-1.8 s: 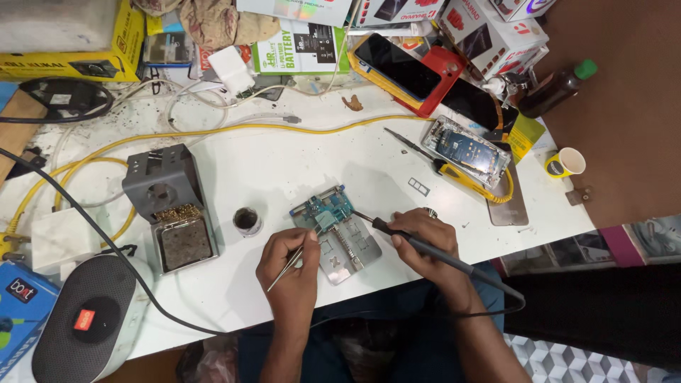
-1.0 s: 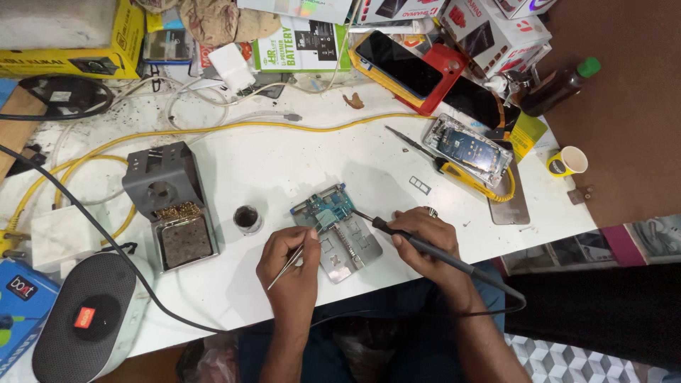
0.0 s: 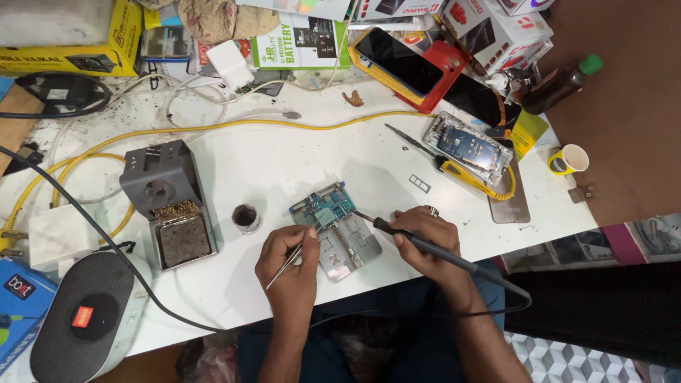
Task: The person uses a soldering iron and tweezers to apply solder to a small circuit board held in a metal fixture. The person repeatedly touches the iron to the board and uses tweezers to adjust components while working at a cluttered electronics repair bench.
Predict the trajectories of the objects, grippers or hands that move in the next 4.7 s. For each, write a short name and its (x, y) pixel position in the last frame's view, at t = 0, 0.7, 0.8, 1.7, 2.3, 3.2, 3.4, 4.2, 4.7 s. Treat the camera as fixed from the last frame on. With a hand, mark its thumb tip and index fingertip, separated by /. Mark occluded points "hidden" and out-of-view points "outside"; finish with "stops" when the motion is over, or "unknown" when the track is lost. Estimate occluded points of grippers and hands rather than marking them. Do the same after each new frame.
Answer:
black and grey soldering iron: (418, 242) (416, 242) (421, 240) (474, 214) (455, 219) (227, 275) (224, 267) (234, 265) (229, 260)
metal tweezers: (291, 260) (289, 261) (289, 261) (290, 259) (292, 258) (202, 324) (205, 322) (208, 278) (207, 278)
left hand: (313, 233)/(308, 240) (312, 232)/(306, 240) (312, 232)/(306, 240) (312, 239)/(307, 240) (313, 240)/(303, 242) (190, 317)/(179, 309) (195, 315)/(190, 303) (212, 283)/(186, 245) (213, 282)/(187, 245)
right hand: (392, 235)/(394, 226) (392, 238)/(394, 228) (398, 235)/(397, 228) (480, 208)/(463, 202) (441, 211)/(442, 200) (194, 278)/(179, 259) (190, 271)/(180, 251) (199, 270)/(195, 253) (197, 262)/(194, 241)

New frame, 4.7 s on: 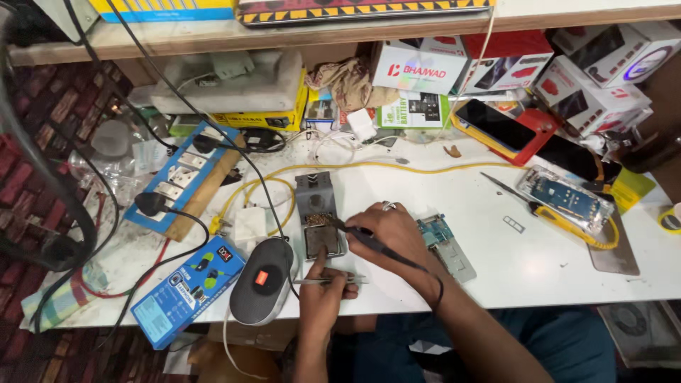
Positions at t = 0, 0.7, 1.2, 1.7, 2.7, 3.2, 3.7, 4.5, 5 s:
black and grey soldering iron: (372, 244) (548, 247) (529, 245) (531, 248) (522, 239) stops
metal tweezers: (329, 281) (367, 309) (404, 290) (404, 271) (408, 262) stops
left hand: (343, 275)/(325, 247) (381, 297)/(372, 281) (425, 308)/(404, 268) (434, 298)/(413, 267) outside outside outside outside unknown
right hand: (353, 242)/(352, 228) (578, 244)/(555, 241) (558, 244)/(517, 232) (555, 246)/(517, 236) (555, 241)/(514, 230) (555, 244)/(515, 238) stops

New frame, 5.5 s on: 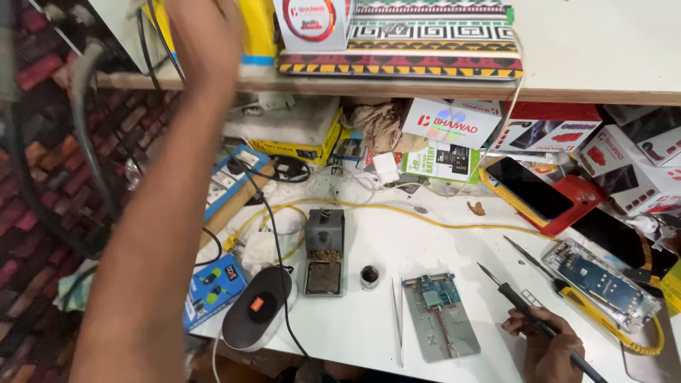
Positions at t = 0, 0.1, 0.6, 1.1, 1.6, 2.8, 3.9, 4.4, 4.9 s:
black and grey soldering iron: (535, 318) (534, 320) (541, 326) (545, 327) (558, 337) (524, 342) (522, 351) stops
metal tweezers: (398, 320) (398, 320) (398, 320) (407, 328) (413, 303) (409, 288) stops
left hand: (226, 14)/(223, 18) (267, 89)/(268, 84) (397, 371)/(420, 354) (399, 357)/(406, 351) (405, 300)/(402, 286) (427, 292)/(422, 285) stops
right hand: (572, 332)/(532, 313) (573, 331)/(532, 311) (570, 329)/(531, 308) (570, 329)/(531, 306) (544, 325)/(537, 311) (499, 334)/(505, 326) (498, 342)/(504, 329) stops

